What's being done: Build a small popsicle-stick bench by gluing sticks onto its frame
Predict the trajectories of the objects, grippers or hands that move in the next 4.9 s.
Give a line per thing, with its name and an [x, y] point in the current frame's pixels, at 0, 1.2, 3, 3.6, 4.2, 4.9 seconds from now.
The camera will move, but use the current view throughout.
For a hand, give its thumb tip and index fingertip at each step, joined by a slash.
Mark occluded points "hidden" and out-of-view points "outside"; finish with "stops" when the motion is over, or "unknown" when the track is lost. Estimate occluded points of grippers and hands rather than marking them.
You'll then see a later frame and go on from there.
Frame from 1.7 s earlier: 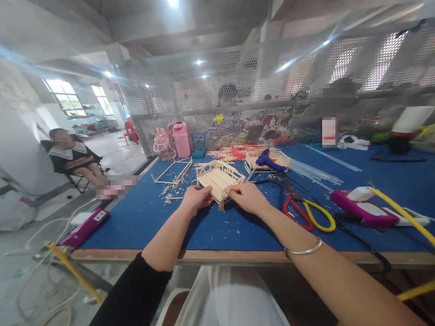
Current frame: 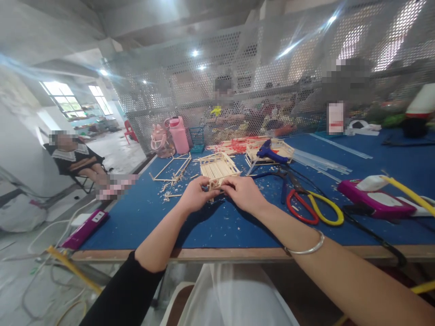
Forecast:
blue hot glue gun: [269, 153] [269, 153] [267, 148] [262, 168] [245, 182] [243, 185]
left hand: [219, 192]/[219, 188] [217, 186]/[216, 189] [209, 193]/[210, 188] [214, 195]/[214, 189] stops
right hand: [222, 187]/[219, 191] [219, 187]/[215, 187] [270, 156]/[268, 150] [253, 180]/[256, 191] [244, 191]/[247, 201] [242, 192]/[246, 203]

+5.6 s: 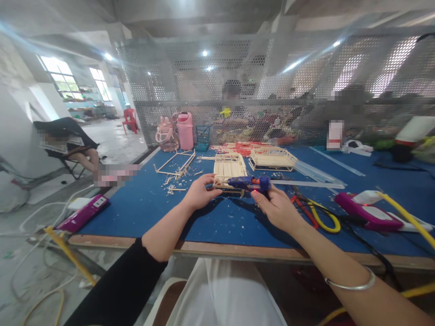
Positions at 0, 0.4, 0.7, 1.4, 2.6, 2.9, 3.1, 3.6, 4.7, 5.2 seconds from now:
popsicle-stick bench: [230, 169] [230, 170] [230, 170] [230, 170] [230, 172] [229, 173] [229, 173] [229, 173] [222, 174] [224, 175]
blue hot glue gun: [252, 185] [255, 186] [254, 188] [254, 187] [250, 205] [290, 165] [280, 144] [266, 154] [276, 146] [271, 149]
left hand: [220, 192]/[223, 186] [220, 192]/[222, 186] [221, 192]/[222, 186] [221, 192]/[223, 186] [217, 194]/[222, 187] [209, 186]/[214, 176] [208, 171]/[212, 177] [209, 171]/[208, 177] [209, 181]/[204, 181] [215, 180]/[206, 171]
right hand: [251, 190]/[253, 203] [255, 192]/[254, 202] [253, 195]/[248, 192] [254, 193]/[249, 191] [250, 210]/[246, 199] [285, 175]/[288, 163] [278, 149]/[281, 141] [271, 153]/[268, 142] [274, 156]/[273, 153] [268, 156]/[272, 144]

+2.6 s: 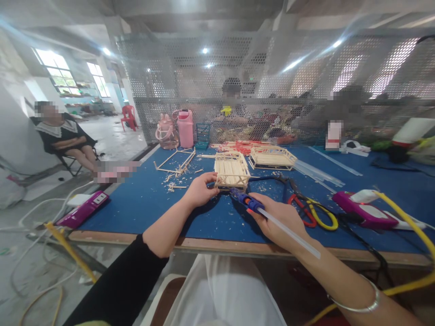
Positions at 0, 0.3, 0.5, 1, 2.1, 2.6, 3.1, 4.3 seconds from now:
popsicle-stick bench: [231, 170] [230, 171] [230, 171] [230, 171] [222, 170] [223, 171] [233, 167] [242, 164]
blue hot glue gun: [250, 203] [291, 164] [280, 143] [265, 153] [276, 146] [271, 149] [277, 150] [277, 150]
left hand: [217, 192]/[222, 185] [210, 183]/[215, 174] [209, 169]/[212, 175] [210, 169]/[208, 175] [210, 178]/[205, 179] [215, 178]/[206, 169] [214, 171]/[212, 165] [224, 182]/[215, 157]
right hand: [250, 207]/[246, 197] [285, 173]/[288, 162] [278, 148]/[282, 140] [272, 152]/[268, 141] [274, 155]/[273, 152] [268, 155]/[272, 143] [243, 181]/[242, 163] [241, 182]/[241, 161]

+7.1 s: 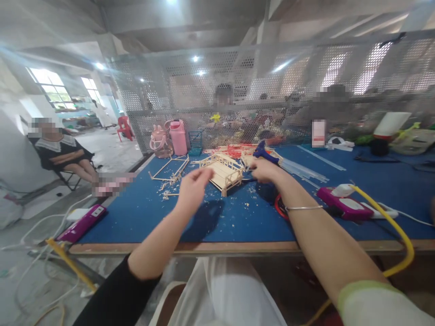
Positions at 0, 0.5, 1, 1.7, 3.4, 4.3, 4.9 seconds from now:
popsicle-stick bench: [224, 173] [211, 171] [207, 168] [207, 166] [210, 166] stops
left hand: [209, 172]/[213, 173] [197, 178]/[198, 171] [194, 174]/[187, 169] [192, 174]/[184, 167] unknown
right hand: [249, 175]/[246, 171] [235, 176]/[231, 173] [239, 174]/[233, 173] [227, 171]/[226, 176] [226, 175]/[227, 178] [254, 184]/[247, 182] [269, 197]/[265, 193]

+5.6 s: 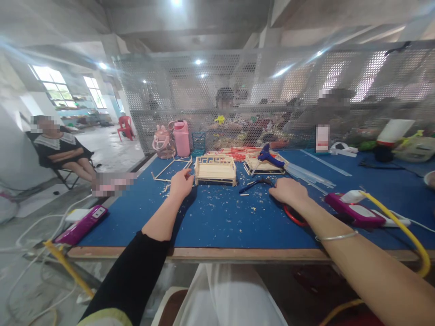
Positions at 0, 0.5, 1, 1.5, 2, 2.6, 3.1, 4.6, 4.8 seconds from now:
left hand: [192, 176]/[190, 170] [194, 179]/[190, 168] [197, 174]/[194, 164] [201, 171]/[192, 167] [200, 175]/[194, 170] [192, 190]/[193, 184] [197, 177]/[194, 171] [218, 184]/[225, 181] [217, 182]/[225, 181]
right hand: [273, 189]/[276, 189] [248, 165]/[241, 163] [232, 179]/[234, 182] [233, 173]/[234, 178] [231, 179]/[234, 183] [240, 184]/[235, 179] [240, 181]/[234, 176] [250, 157]/[246, 163] [249, 157]/[250, 163]

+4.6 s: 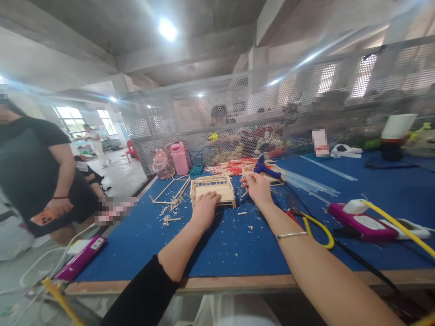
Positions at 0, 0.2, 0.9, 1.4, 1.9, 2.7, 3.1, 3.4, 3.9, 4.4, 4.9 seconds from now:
left hand: [216, 203]/[223, 199] [214, 201]/[223, 199] [215, 204]/[214, 198] [217, 214]/[216, 197] [220, 204]/[215, 186] [217, 215]/[205, 184] [215, 209]/[201, 184] [216, 207]/[201, 184] [215, 206]/[204, 185] [216, 210]/[207, 188] [215, 207]/[215, 201]
right hand: [244, 173]/[241, 179] [242, 173]/[245, 180] [244, 173]/[245, 184] [239, 188]/[236, 186] [239, 191]/[232, 183] [223, 194]/[223, 198] [224, 195]/[224, 197] [228, 194]/[224, 186] [215, 208]/[215, 209] [217, 206]/[215, 208] [217, 206]/[212, 205]

